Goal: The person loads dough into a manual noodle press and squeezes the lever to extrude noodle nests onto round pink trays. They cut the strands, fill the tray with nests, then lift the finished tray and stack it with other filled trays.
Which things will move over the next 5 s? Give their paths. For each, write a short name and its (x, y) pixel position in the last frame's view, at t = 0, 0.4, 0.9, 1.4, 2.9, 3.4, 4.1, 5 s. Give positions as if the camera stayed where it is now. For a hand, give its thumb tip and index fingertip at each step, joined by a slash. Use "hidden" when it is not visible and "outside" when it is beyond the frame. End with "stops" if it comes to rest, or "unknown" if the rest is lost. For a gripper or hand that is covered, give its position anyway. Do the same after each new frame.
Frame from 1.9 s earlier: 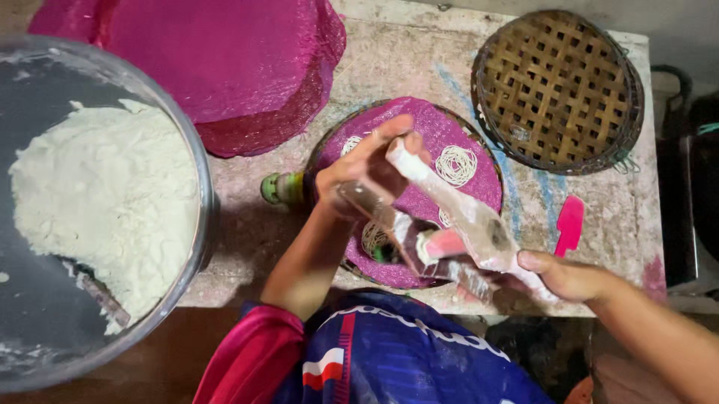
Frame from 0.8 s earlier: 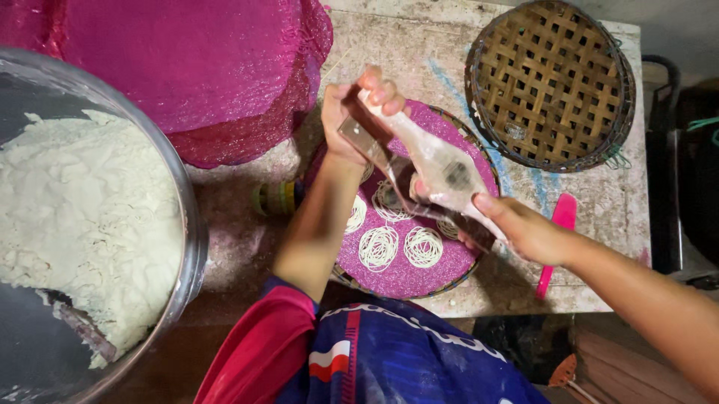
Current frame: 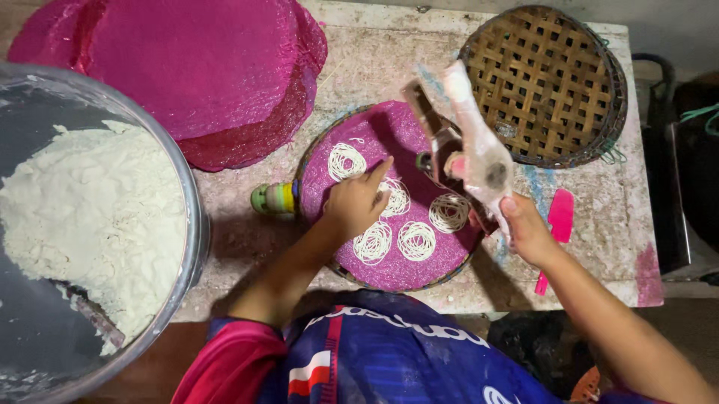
wooden hand noodle press: (472, 159) (534, 203) (541, 214) (561, 218) (417, 171) (410, 166) (428, 146) (421, 131)
white noodle nest: (392, 198) (397, 199) (385, 159) (177, 128) hidden hidden hidden hidden
left hand: (392, 197)/(384, 161) (393, 202)/(405, 184) (383, 166)/(392, 151) (176, 130)/(183, 107) (333, 104)/(353, 104) (329, 98)/(348, 102) (370, 136)/(390, 150) (330, 60)/(358, 73)
right hand: (508, 200)/(473, 208) (559, 262)/(502, 220) (559, 277)/(514, 232) (573, 276)/(526, 226) (464, 194)/(456, 230) (459, 186)/(461, 221) (470, 172)/(463, 194) (463, 143)/(465, 179)

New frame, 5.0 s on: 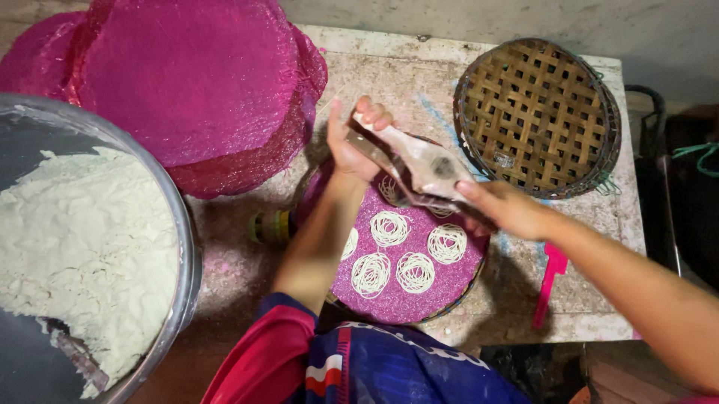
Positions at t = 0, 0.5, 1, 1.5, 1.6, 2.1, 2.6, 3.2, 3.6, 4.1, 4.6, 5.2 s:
wooden hand noodle press: (421, 168) (432, 157) (430, 135) (471, 150) (467, 159) (400, 197) (340, 182) (350, 176) (354, 163) (434, 159) (581, 241) (582, 271)
round pink mesh sheet: (189, 79) (189, 79) (189, 79) (189, 79) (189, 79) (189, 79) (189, 79) (189, 79) (189, 79) (188, 70) (295, 132) (398, 214)
left hand: (331, 95)/(359, 109) (336, 85)/(365, 100) (378, 112)/(408, 134) (322, 171)/(326, 151) (315, 198)/(314, 174) (290, 209)/(293, 182) (222, 124)/(258, 143) (234, 124)/(268, 140) (280, 127)/(332, 152) (245, 136)/(240, 101) (362, 159)/(374, 144) (479, 297)/(480, 275)
right hand: (463, 182)/(464, 214) (467, 173)/(477, 204) (470, 161)/(470, 186) (512, 195)/(480, 213) (509, 204)/(474, 222) (448, 220)/(431, 249) (382, 193)/(389, 198) (386, 182)/(401, 194) (391, 179)/(394, 190) (464, 202)/(438, 211) (587, 304)/(534, 270) (594, 327)/(538, 294)

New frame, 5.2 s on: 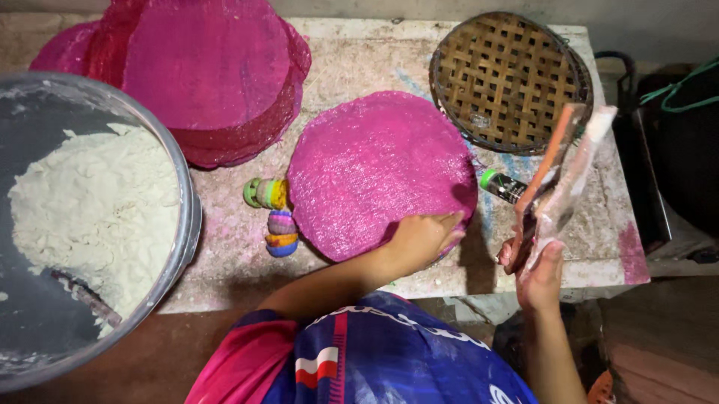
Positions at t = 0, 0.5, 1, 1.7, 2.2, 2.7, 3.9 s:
wooden hand noodle press: (550, 200) (370, 194) (353, 180) (361, 173) (343, 167) (279, 373) outside
left hand: (457, 233)/(458, 216) (265, 132)/(299, 148) (255, 136)/(283, 154) (313, 152)/(344, 164) (312, 216)/(305, 186) (259, 387)/(278, 332) outside
right hand: (564, 246)/(515, 231) (411, 199)/(421, 229) (386, 189)/(398, 195) (399, 181)/(409, 194) (386, 201)/(389, 188) (318, 347)/(321, 307) outside

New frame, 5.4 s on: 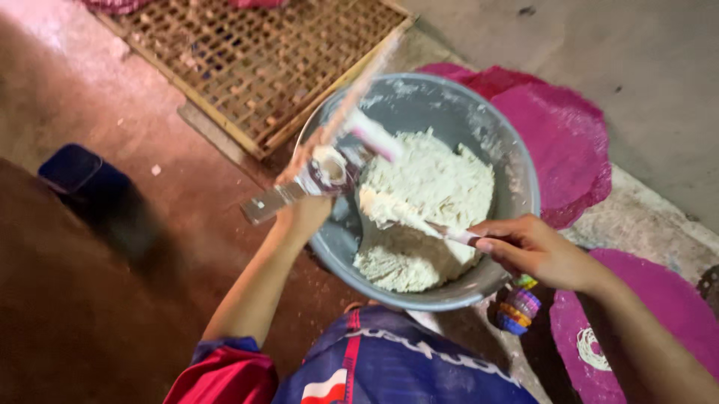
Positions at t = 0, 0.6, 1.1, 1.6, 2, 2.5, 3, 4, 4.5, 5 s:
wooden hand noodle press: (328, 164) (354, 176) (382, 171) (402, 203) (380, 202) (382, 205) (368, 171) (364, 190) (318, 110) (698, 358)
dough-covered metal knife: (438, 229) (443, 202) (436, 202) (425, 214) (432, 217) (426, 218) (415, 211) (421, 205) (392, 224) (405, 264)
left hand: (345, 175)/(331, 134) (375, 199)/(374, 169) (390, 184)/(356, 121) (402, 217)/(397, 167) (396, 227)/(397, 179) (395, 224)/(394, 177) (383, 184)/(374, 144) (378, 204)/(378, 158) (334, 153)/(334, 135) (587, 343)/(607, 318)
right hand: (479, 246)/(464, 244) (485, 234)/(471, 214) (447, 230)/(443, 207) (448, 233)/(447, 224) (499, 238)/(482, 224) (471, 236)/(459, 222) (438, 233)/(429, 202) (480, 235)/(458, 213) (460, 229)/(456, 188) outside

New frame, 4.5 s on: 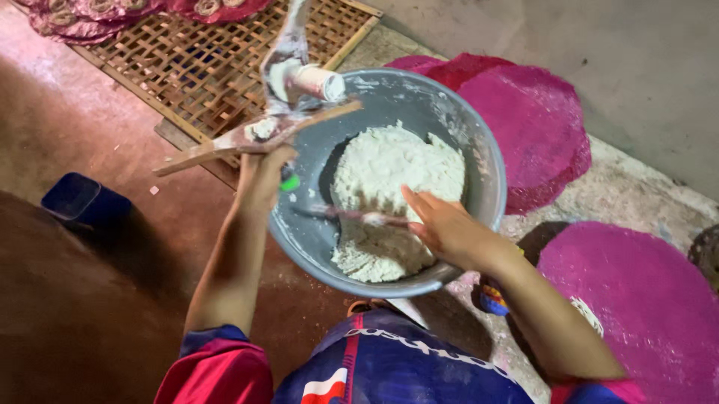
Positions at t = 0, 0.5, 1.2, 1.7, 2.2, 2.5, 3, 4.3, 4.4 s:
wooden hand noodle press: (275, 112) (652, 317) (699, 400) (678, 339) (649, 273) (658, 272) (659, 265) (660, 247) (671, 257)
dough-covered metal knife: (359, 217) (374, 255) stops
left hand: (296, 152)/(295, 135) (552, 315)/(569, 287) outside (637, 247)/(704, 223) (587, 194)/(602, 194) (585, 191)/(599, 196) (601, 181)/(624, 190) (607, 150)/(623, 170) (606, 158)/(621, 178)
right hand: (419, 214)/(412, 174) outside outside outside/(652, 384) (700, 314)/(651, 349) (702, 309)/(667, 345) (705, 305)/(674, 338) (702, 282)/(675, 316) (716, 283)/(691, 321)

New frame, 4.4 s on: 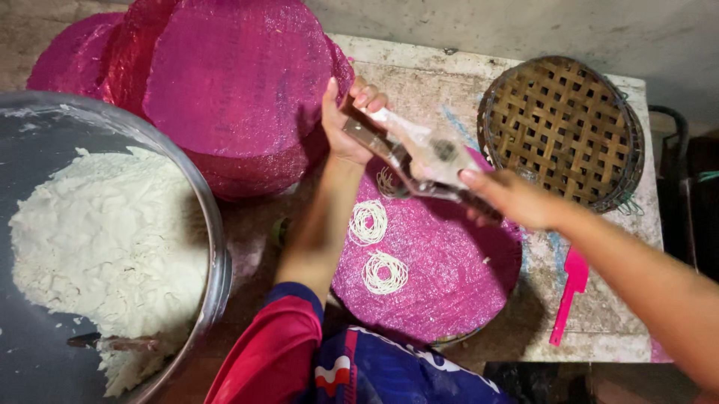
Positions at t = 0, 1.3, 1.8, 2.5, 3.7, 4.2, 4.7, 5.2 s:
wooden hand noodle press: (427, 160) (456, 156) (436, 216) (446, 190) (446, 290) (461, 277) (460, 253) (399, 353)
left hand: (328, 76)/(351, 94) (366, 141)/(384, 125) (358, 143)/(380, 160) (364, 124)/(403, 135) (363, 196)/(382, 226) (377, 194)/(392, 221) (412, 215)/(430, 233) (405, 358)/(396, 322)
right hand: (466, 170)/(469, 207) (493, 187)/(479, 219) (479, 232)/(480, 262) (489, 216)/(492, 231) (487, 313)/(485, 323) (496, 304)/(497, 300) (498, 289)/(500, 299) (477, 397)/(468, 337)

